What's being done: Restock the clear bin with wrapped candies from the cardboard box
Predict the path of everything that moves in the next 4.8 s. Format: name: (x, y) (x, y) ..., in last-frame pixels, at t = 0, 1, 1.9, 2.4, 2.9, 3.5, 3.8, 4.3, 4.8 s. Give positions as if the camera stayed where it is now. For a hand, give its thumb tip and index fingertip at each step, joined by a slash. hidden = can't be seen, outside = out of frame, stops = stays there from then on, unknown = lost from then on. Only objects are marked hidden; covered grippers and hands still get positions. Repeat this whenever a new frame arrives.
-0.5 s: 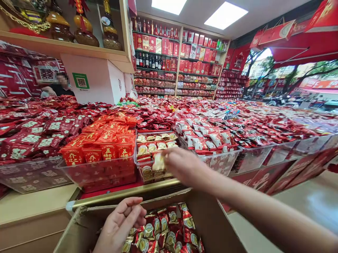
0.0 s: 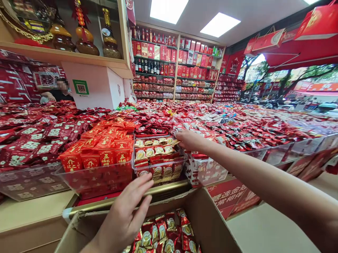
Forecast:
red and gold wrapped candy: (175, 143) (169, 148) (169, 148) (168, 147) (166, 148) (159, 150) stops
left hand: (149, 199)/(156, 182) (174, 155)/(172, 148) (174, 155)/(170, 148) (166, 149)/(162, 143) (160, 152)/(156, 152) (161, 204)/(171, 195) (152, 236)/(163, 230) (142, 236)/(148, 227) (143, 236)/(148, 226)
right hand: (181, 141)/(179, 142) (176, 147)/(172, 145) (175, 151)/(173, 146) (172, 152)/(172, 144) (175, 148)/(173, 145) (171, 154)/(168, 156) (170, 154)/(167, 155) outside outside

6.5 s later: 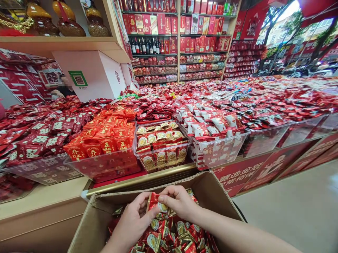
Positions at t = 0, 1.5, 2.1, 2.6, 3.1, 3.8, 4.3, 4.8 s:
red and gold wrapped candy: (156, 204) (155, 207) (172, 134) (181, 131) (165, 134) stops
left hand: (159, 206)/(159, 199) (159, 212)/(158, 189) (171, 135)/(171, 132) (184, 135)/(179, 135) (165, 134)/(164, 134) (158, 146)/(158, 148) (157, 137)/(158, 138) (168, 198)/(164, 179)
right hand: (159, 199)/(157, 203) (161, 205)/(158, 205) (174, 217)/(170, 217) (173, 225)/(169, 222) (173, 227)/(169, 225) (173, 232)/(168, 231) (174, 229)/(170, 227) (170, 183)/(172, 187)

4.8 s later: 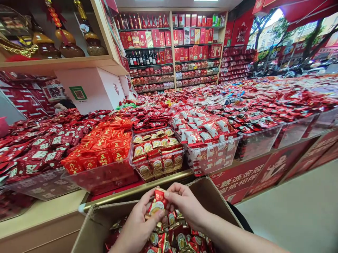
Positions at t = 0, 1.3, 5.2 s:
red and gold wrapped candy: (158, 202) (152, 208) (154, 227)
left hand: (165, 210)/(161, 189) (152, 208)/(155, 200) unknown
right hand: (165, 194)/(169, 198) (158, 224)/(156, 215) (154, 230)/(161, 234)

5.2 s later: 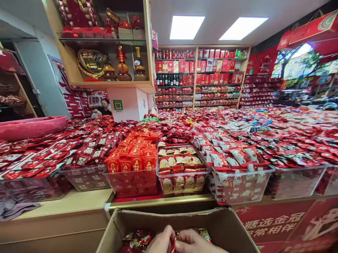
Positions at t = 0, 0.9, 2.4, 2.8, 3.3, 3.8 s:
red and gold wrapped candy: (173, 244) (180, 220) (167, 220) (167, 138) (167, 145) (167, 144)
right hand: (174, 247)/outside (185, 213)/(186, 227) (181, 229)/(175, 226) (171, 140)/(171, 141) (171, 148)/(171, 147) (167, 147)/(167, 143)

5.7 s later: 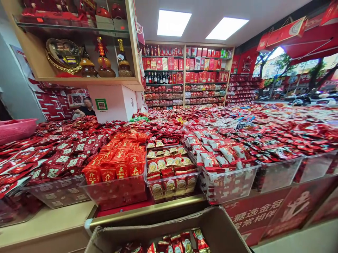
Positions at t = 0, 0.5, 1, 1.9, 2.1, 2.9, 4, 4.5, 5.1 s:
red and gold wrapped candy: hidden hidden (168, 252) (165, 226) (162, 230) (157, 234) (165, 143) (165, 143) (168, 146)

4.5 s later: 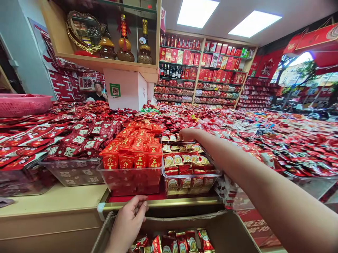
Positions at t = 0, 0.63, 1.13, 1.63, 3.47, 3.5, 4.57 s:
red and gold wrapped candy: (180, 137) (182, 140) (182, 139) (179, 137) (189, 138) stops
left hand: (149, 202)/(149, 200) (148, 202)/(148, 199) (147, 201)/(148, 200) (147, 201)/(148, 200) (153, 208)/(150, 201) (153, 208)/(150, 201) (193, 245)/(191, 250)
right hand: (184, 141)/(182, 139) (184, 141)/(182, 137) (183, 142)/(182, 139) (178, 140)/(180, 138) outside outside (200, 252)/(203, 252)

